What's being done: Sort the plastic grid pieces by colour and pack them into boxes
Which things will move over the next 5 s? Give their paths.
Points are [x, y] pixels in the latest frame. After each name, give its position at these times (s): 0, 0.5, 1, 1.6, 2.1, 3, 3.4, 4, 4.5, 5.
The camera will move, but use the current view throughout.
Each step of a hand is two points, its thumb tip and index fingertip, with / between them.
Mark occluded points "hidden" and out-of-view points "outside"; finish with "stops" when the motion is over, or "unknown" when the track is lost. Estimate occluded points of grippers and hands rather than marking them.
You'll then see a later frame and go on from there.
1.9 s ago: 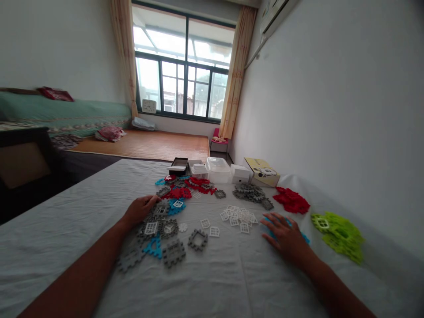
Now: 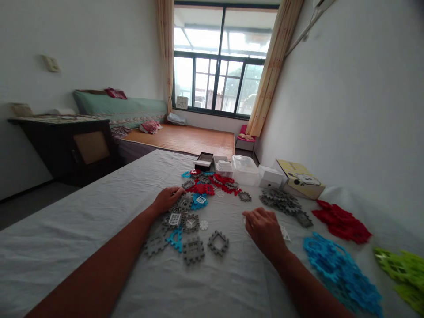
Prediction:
grey square frame piece: [218, 243] [217, 243] [249, 209] hidden hidden hidden hidden hidden hidden hidden
grey toothed frame piece: [245, 196] [245, 196] [245, 196] [242, 196] [215, 220] hidden hidden hidden hidden hidden
grey square grid tile: [193, 251] [193, 251] [193, 251] [193, 251] [193, 251] [193, 251] [193, 251] [193, 251] [193, 251] [218, 240]
left hand: [184, 190]/[186, 194] [183, 190]/[186, 195] [183, 189]/[186, 195] [189, 194]/[192, 197] [178, 183]/[184, 188] [169, 179]/[177, 182] [171, 180]/[178, 181] [187, 190]/[193, 191] [178, 183]/[184, 186] [179, 184]/[184, 187]
right hand: [249, 219]/[242, 216] [222, 252]/[217, 237] [251, 219]/[247, 210] [248, 193]/[241, 184] [207, 198]/[203, 193] [176, 178]/[177, 173] [185, 192]/[179, 190] [212, 236]/[208, 207] [214, 246]/[211, 234] [224, 252]/[218, 234]

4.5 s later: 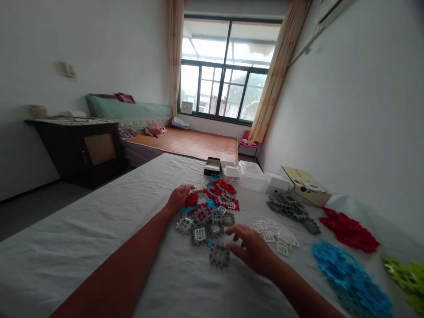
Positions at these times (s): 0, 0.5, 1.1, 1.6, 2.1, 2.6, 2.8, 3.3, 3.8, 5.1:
grey square grid tile: [219, 256] [236, 241] [299, 210] hidden hidden hidden hidden hidden hidden hidden
right hand: [229, 248]/[226, 237] [238, 254]/[232, 236] [298, 214]/[299, 207] [266, 227]/[261, 219] [282, 223]/[277, 219] [323, 261]/[320, 250] [293, 238]/[290, 227] [223, 228]/[217, 222] [228, 225]/[222, 221] [229, 229]/[225, 216]

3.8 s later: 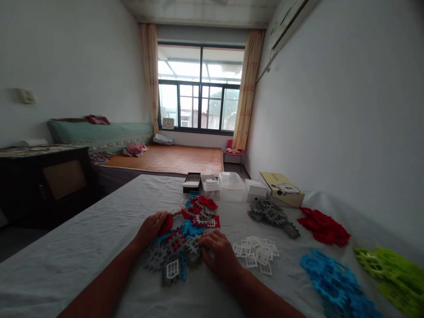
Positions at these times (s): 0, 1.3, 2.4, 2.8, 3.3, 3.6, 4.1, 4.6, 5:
right hand: [205, 249]/[197, 247] [207, 253]/[203, 239] [216, 235]/[210, 230] [221, 246]/[212, 239] [232, 222]/[229, 219] [214, 235]/[209, 229] [217, 239]/[217, 237] [238, 223]/[235, 225] [234, 251]/[233, 247]

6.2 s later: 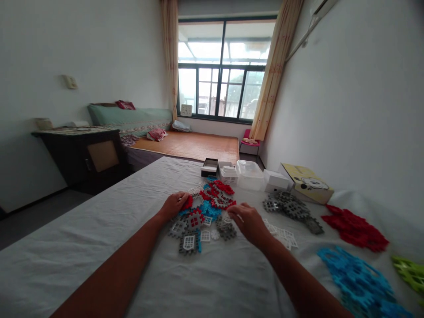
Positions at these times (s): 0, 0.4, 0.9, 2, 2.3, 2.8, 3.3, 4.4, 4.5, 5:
grey toothed grid tile: [227, 232] [227, 232] [227, 232] [227, 232] [227, 232] [227, 232] [227, 232] [227, 232] [230, 232] [277, 200]
small white window insert: [207, 221] [207, 221] [207, 221] [234, 218] [241, 217] hidden hidden hidden hidden hidden
right hand: [232, 215]/[230, 218] [221, 234]/[219, 230] [238, 217]/[236, 218] [207, 258]/[208, 245] [234, 221]/[233, 222] [207, 245]/[208, 244] [239, 217]/[238, 214] [244, 214]/[241, 210] [228, 237]/[225, 222] [273, 201]/[273, 192]

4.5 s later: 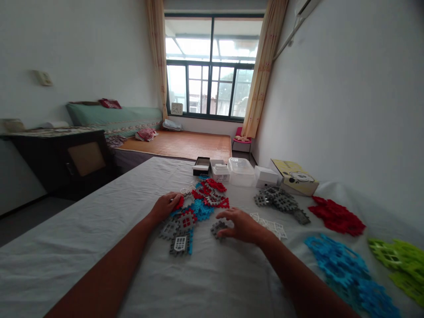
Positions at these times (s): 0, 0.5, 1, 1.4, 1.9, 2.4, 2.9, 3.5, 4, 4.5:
grey toothed grid tile: [219, 230] [266, 195] hidden hidden hidden hidden hidden hidden hidden hidden
grey toothed piece: hidden hidden hidden [201, 211] [238, 193] hidden hidden hidden hidden hidden
grey tile with white window: hidden hidden hidden hidden hidden hidden [210, 198] [214, 201] [285, 188] hidden
left hand: [182, 196]/[185, 198] [182, 195]/[185, 198] [188, 203]/[192, 204] [179, 194]/[183, 196] [180, 195]/[183, 198] [180, 196]/[183, 199] stops
right hand: [220, 235]/[217, 220] [263, 196]/[263, 187] [235, 202]/[231, 192] [196, 219]/[194, 203] [239, 198]/[241, 189] [248, 195]/[245, 190] [213, 201]/[210, 196] [219, 201]/[219, 202] [290, 187]/[289, 189] [211, 214]/[213, 202]

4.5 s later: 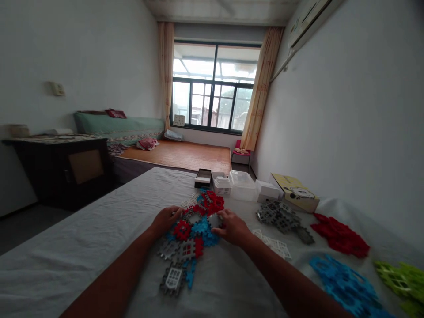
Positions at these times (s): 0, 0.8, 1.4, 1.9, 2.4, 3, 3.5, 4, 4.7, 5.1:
grey gear-edged piece: [215, 221] [275, 205] hidden hidden hidden hidden hidden hidden hidden hidden
grey tile with white insert: hidden [214, 218] [212, 218] [264, 204] hidden hidden hidden hidden hidden hidden
grey open frame piece: hidden [193, 217] [193, 217] [193, 217] [193, 218] [295, 211] hidden hidden hidden hidden
small grey frame piece: hidden hidden hidden hidden hidden hidden hidden hidden [200, 198] [267, 195]
right hand: [214, 230]/[215, 217] [273, 203]/[275, 196] [212, 224]/[209, 215] [258, 202]/[259, 197] [196, 218]/[195, 210] [296, 210]/[296, 210] [297, 225]/[302, 224] unknown

